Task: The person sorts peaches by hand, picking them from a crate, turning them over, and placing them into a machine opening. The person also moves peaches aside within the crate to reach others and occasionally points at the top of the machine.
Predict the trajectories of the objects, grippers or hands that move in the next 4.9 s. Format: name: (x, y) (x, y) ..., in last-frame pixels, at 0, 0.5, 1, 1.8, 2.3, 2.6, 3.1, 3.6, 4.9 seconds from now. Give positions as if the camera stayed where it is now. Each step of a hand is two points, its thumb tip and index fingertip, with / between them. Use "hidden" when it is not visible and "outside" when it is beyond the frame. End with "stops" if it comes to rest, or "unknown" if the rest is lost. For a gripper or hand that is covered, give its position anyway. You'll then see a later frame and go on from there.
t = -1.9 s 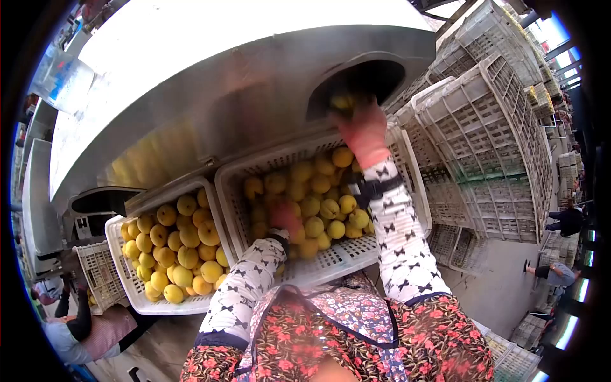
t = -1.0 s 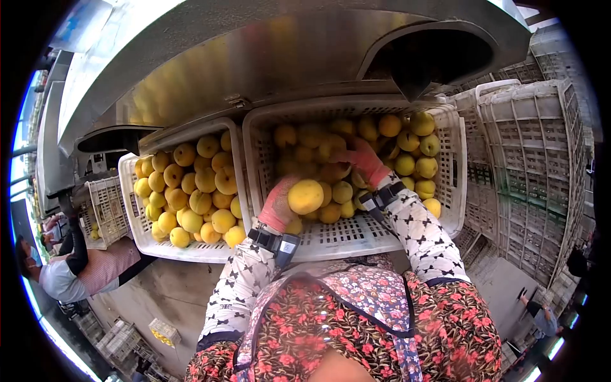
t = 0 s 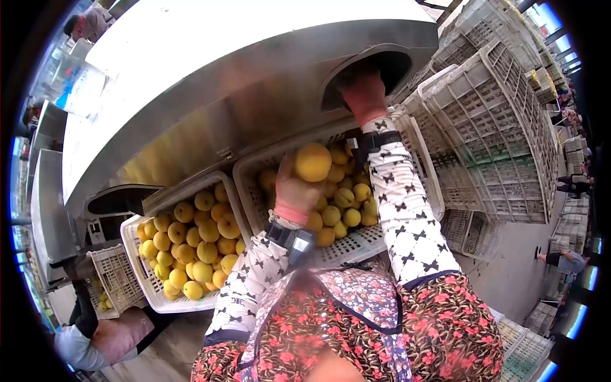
yellow peach: (313, 161) (350, 141) hidden hidden hidden hidden hidden hidden hidden
yellow peach: hidden hidden hidden (368, 127) (351, 67) hidden hidden hidden hidden
yellow peach: hidden hidden hidden hidden (316, 191) (265, 191) (293, 167) (323, 150) hidden
yellow peach: hidden hidden hidden hidden (308, 219) (277, 219) (305, 200) (330, 184) (351, 92)
yellow peach: hidden hidden hidden hidden hidden hidden (329, 173) (348, 94) hidden
left hand: (302, 161)/(314, 147) (336, 169)/(332, 161) (327, 214)/(319, 207) (335, 229)/(328, 205) (319, 198)/(317, 187) (250, 192)/(267, 189) (269, 166)/(299, 162) (301, 145)/(330, 149) (307, 170)/(309, 172)
right hand: (337, 95)/(349, 76) (340, 171)/(364, 115) (348, 89)/(382, 60) (363, 147)/(376, 109) (343, 92)/(361, 77) (319, 197)/(309, 186) (328, 194)/(335, 153) (338, 109)/(360, 85) (337, 102)/(362, 85)

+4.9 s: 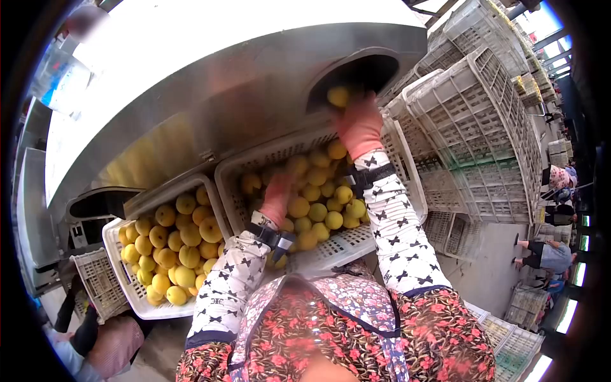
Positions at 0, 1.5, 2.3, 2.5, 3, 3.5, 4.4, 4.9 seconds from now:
yellow peach: hidden hidden (309, 179) (338, 167) hidden hidden hidden hidden
yellow peach: hidden hidden (266, 196) (284, 184) (285, 157) (303, 140) hidden hidden
yellow peach: hidden hidden (278, 221) (295, 214) (303, 190) (315, 177) (303, 162) (324, 147)
yellow peach: hidden hidden (291, 199) (310, 185) (319, 158) (345, 145) hidden hidden
left hand: (291, 174)/(293, 175) (282, 226)/(264, 202) (249, 201)/(270, 194) (258, 190)/(293, 181) (255, 161)/(302, 152) (273, 142)/(308, 130) (285, 142)/(293, 139) (336, 158)/(332, 140)
right hand: (323, 105)/(349, 89) (344, 99)/(365, 78) (318, 193)/(310, 162) (330, 185)/(343, 144) (323, 93)/(349, 64) (341, 166)/(357, 122) (326, 91)/(348, 72) (315, 171)/(335, 128)

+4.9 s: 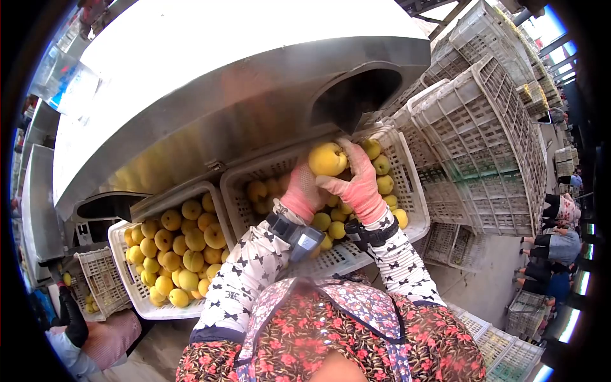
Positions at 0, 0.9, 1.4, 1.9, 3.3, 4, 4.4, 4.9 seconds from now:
yellow peach: hidden hidden (319, 184) (346, 82) hidden hidden hidden hidden
yellow peach: hidden hidden (296, 203) (316, 172) hidden hidden hidden hidden
yellow peach with dark streak: hidden hidden hidden hidden (287, 197) (303, 173) (357, 137) hidden
left hand: (339, 170)/(335, 153) (290, 240)/(278, 230) (286, 199)/(299, 189) (303, 167)/(313, 159) (283, 191)/(282, 188) (306, 174)/(311, 162) (311, 171)/(315, 165) (284, 191)/(268, 188)
right hand: (317, 184)/(338, 141) (274, 214)/(270, 201) (322, 204)/(316, 164) (329, 105)/(353, 80) (338, 174)/(341, 158) (321, 183)/(343, 142) (337, 150)/(372, 120) (326, 194)/(323, 178)

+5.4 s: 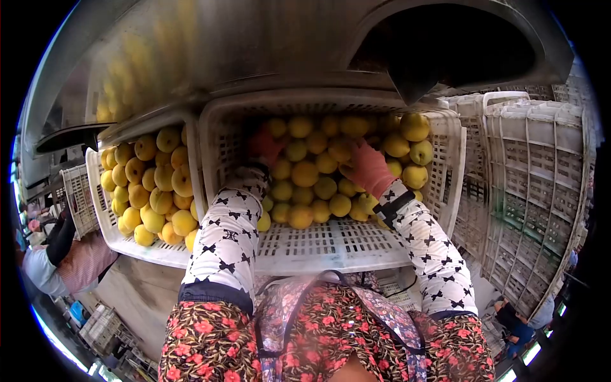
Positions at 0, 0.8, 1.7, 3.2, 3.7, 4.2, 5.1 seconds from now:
yellow peach: hidden (358, 237) (478, 20) hidden hidden hidden hidden
yellow peach: hidden (303, 194) (333, 162) hidden hidden hidden hidden
yellow peach: hidden (294, 246) (309, 231) (368, 170) hidden hidden hidden
left hand: (290, 136)/(268, 121) (265, 176)/(332, 193) (350, 214)/(320, 112) (386, 192)/(356, 113) (294, 139)/(287, 130) (305, 161)/(280, 141) (321, 171)/(349, 156)
right hand: (344, 164)/(344, 144) (340, 271)/(376, 200) (443, 74)/(515, 59) (345, 209)/(410, 139) (398, 59)/(427, 43) (353, 149)/(352, 132) (383, 213)/(456, 153)

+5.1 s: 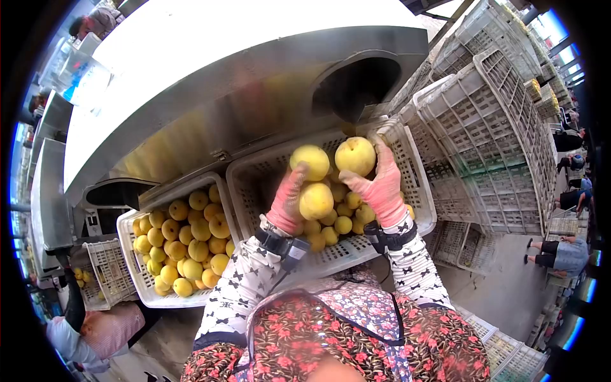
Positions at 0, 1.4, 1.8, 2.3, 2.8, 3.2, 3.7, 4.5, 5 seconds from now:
yellow peach: hidden hidden hidden (314, 165) (355, 113) (349, 111) (347, 79) hidden hidden
creased yellow peach: hidden hidden hidden hidden (297, 181) (278, 174) (265, 166) (314, 152) (324, 124)
yellow peach: hidden hidden hidden hidden hidden (298, 174) (293, 160) (347, 132) hidden
left hand: (302, 164)/(318, 161) (291, 183)/(286, 175) (321, 188)/(302, 171) (314, 195)/(303, 173) (292, 178)/(300, 176) (255, 177)/(287, 163) (240, 167)/(279, 149) (281, 140)/(321, 139) (315, 144)/(314, 119)
right hand: (341, 177)/(373, 135) (331, 84)/(350, 67) (335, 185)/(336, 171) (315, 163)/(311, 164) (341, 129)/(358, 91) (342, 129)/(354, 95) (329, 93)/(349, 60) (336, 149)/(364, 109) (313, 139)/(346, 102)

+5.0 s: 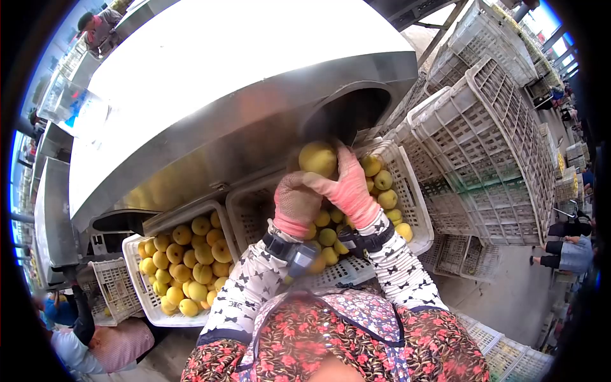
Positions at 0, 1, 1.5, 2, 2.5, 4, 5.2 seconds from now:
yellow peach: hidden (345, 217) (360, 170) hidden hidden hidden hidden
yellow peach: hidden hidden hidden (303, 213) (333, 169) hidden hidden
yellow peach: hidden hidden hidden (303, 244) (310, 194) hidden hidden
left hand: (311, 177)/(309, 152) (323, 230)/(312, 211) (324, 235)/(326, 221) (303, 228)/(308, 212) (328, 193)/(307, 163) (314, 249)/(306, 234) (318, 254)/(309, 239)
right hand: (308, 174)/(339, 133) (346, 230)/(342, 210) (350, 186)/(368, 153) (324, 121)/(346, 106) (319, 189)/(344, 152) (347, 137)/(356, 119) (355, 166)/(363, 133)

